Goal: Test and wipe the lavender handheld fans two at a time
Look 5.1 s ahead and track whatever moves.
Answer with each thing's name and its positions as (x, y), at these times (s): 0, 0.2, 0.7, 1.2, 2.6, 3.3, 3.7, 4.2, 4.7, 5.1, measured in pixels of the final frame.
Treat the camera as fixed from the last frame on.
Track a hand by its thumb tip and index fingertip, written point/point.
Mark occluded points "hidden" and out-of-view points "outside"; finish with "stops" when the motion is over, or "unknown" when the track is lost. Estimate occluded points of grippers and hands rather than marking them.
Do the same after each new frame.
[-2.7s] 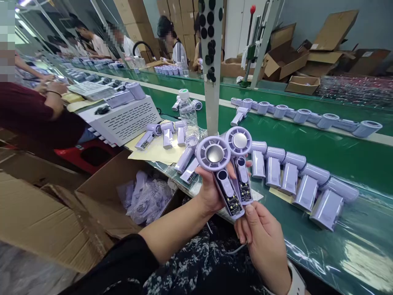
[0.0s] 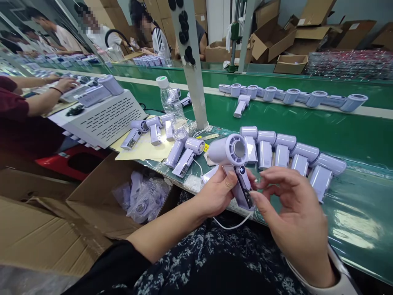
lavender handheld fan: (233, 166) (234, 169) (236, 169) (241, 175) (237, 172) (236, 170) (236, 170) (234, 170) (232, 169) (233, 172)
left hand: (237, 173)/(246, 172) (238, 179)/(246, 170) (245, 182)/(256, 177) (250, 186)/(254, 192) (242, 184)/(243, 176) (240, 179)/(243, 174) (241, 179)/(242, 172) (240, 179)/(240, 174) (239, 180)/(239, 174) (239, 182)/(243, 182)
right hand: (256, 188)/(265, 179) (248, 189)/(262, 195) (252, 190)/(264, 194) (253, 187)/(256, 183) (243, 190)/(247, 170) (243, 184)/(247, 163) (243, 183)/(250, 163) (244, 184)/(251, 163) (245, 183)/(248, 164) (244, 186)/(240, 166)

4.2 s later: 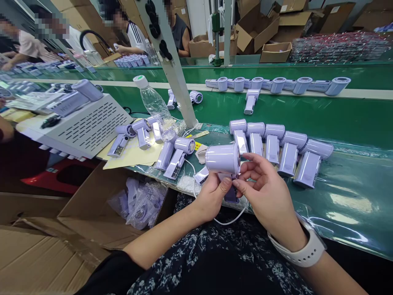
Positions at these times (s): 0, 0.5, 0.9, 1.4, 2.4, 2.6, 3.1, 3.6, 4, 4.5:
lavender handheld fan: (224, 166) (222, 165) (223, 168) (226, 169) (223, 179) (224, 178) (221, 177) (224, 184) (216, 186) (234, 197)
white charging cable: (227, 223) (229, 224) (229, 224) (228, 223) (235, 215) (236, 216) (233, 216) (236, 215) (240, 212) (189, 167)
left hand: (230, 175)/(231, 169) (228, 176)/(230, 169) (229, 177)/(235, 177) (228, 177)/(231, 179) (205, 186)/(238, 196) (208, 182)/(234, 195) (210, 178)/(239, 183) (213, 189)/(234, 197) (198, 169)/(250, 176) (218, 174)/(233, 178)
right hand: (234, 179)/(241, 156) (235, 178)/(237, 158) (235, 181)/(230, 161) (234, 180)/(236, 161) (244, 191)/(252, 184) (242, 187)/(251, 181) (245, 178)/(258, 170) (247, 173)/(261, 164) (254, 174)/(271, 168) (250, 173)/(263, 162)

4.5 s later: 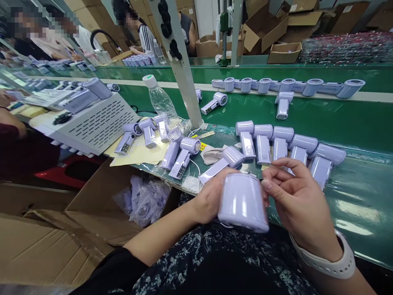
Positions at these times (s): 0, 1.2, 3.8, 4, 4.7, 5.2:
lavender handheld fan: (221, 165) (221, 165) (230, 144) (267, 167) (290, 177) (294, 184)
lavender handheld fan: (242, 201) (246, 191) hidden (226, 166) (257, 175) (243, 169)
white charging cable: (196, 168) (197, 175) (236, 224) stops
left hand: (226, 176)/(241, 180) (240, 172)/(244, 178) unknown
right hand: (260, 177)/(273, 166) (266, 179)/(281, 170) (231, 175)/(229, 156) (270, 179)/(257, 168) (301, 172)/(278, 175) (310, 184)/(284, 181)

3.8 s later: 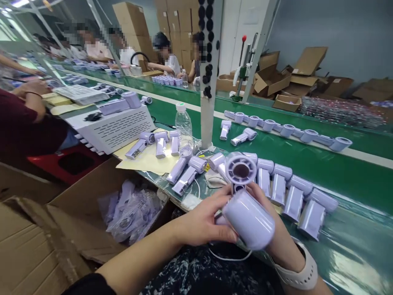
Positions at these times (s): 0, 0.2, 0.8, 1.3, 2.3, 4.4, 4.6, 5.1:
lavender handheld fan: (241, 174) (271, 202) (291, 216) (295, 224) hidden hidden hidden hidden
lavender handheld fan: hidden (235, 193) (262, 207) (250, 199) (233, 183) hidden hidden hidden
lavender handheld fan: (225, 129) (225, 129) (225, 129) (225, 129) (225, 129) (225, 129) (227, 124) (248, 130)
lavender handheld fan: (244, 136) (244, 136) (244, 136) (244, 136) (244, 136) (244, 136) (237, 125) (268, 126)
white charging cable: (230, 259) (230, 259) (230, 259) (230, 259) (230, 259) (186, 219) (156, 202) (187, 205)
right hand: (239, 202)/(237, 183) (274, 213)/(261, 200) (301, 213)/(279, 211) (310, 226)/(286, 218) unknown

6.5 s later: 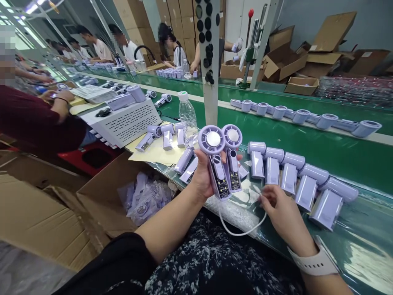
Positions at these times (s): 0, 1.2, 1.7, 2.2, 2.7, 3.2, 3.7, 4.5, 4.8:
lavender handheld fan: (215, 157) (200, 158) (207, 149) (228, 157) (265, 178) (256, 174) (246, 172) (244, 174) (243, 175)
lavender handheld fan: (232, 154) (214, 150) (220, 141) (299, 179) (298, 188) (286, 189) (284, 191) (282, 193) (287, 194)
white charging cable: (236, 234) (221, 233) (244, 230) stops
left hand: (198, 147)/(224, 165) (183, 150)/(218, 168) (196, 150)/(224, 160) (223, 167)/(229, 164) (268, 209)/(259, 186) (263, 201)/(252, 179) (253, 185)/(244, 175) (251, 185)/(243, 177) (252, 181)/(242, 176)
right hand: (261, 195)/(258, 193) (234, 195)/(235, 219) (270, 188)/(266, 196) (288, 194)/(282, 180) (285, 200)/(281, 190) (277, 197)/(270, 190) (277, 197)/(269, 192) (278, 198)/(267, 193) (292, 195)/(272, 199)

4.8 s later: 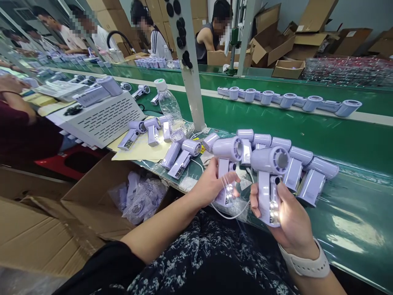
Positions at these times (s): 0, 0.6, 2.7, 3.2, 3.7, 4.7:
lavender handheld fan: (226, 164) (238, 176) (220, 179) (169, 158) (243, 163) (251, 231)
lavender handheld fan: (270, 179) (281, 184) hidden hidden (340, 257) hidden
left hand: (237, 169)/(229, 165) (252, 196)/(251, 173) (226, 141)/(215, 121) (150, 106)/(186, 120) (271, 199)/(240, 133) (296, 252)/(279, 198)
right hand: (277, 180)/(258, 185) (290, 174)/(269, 182) unknown

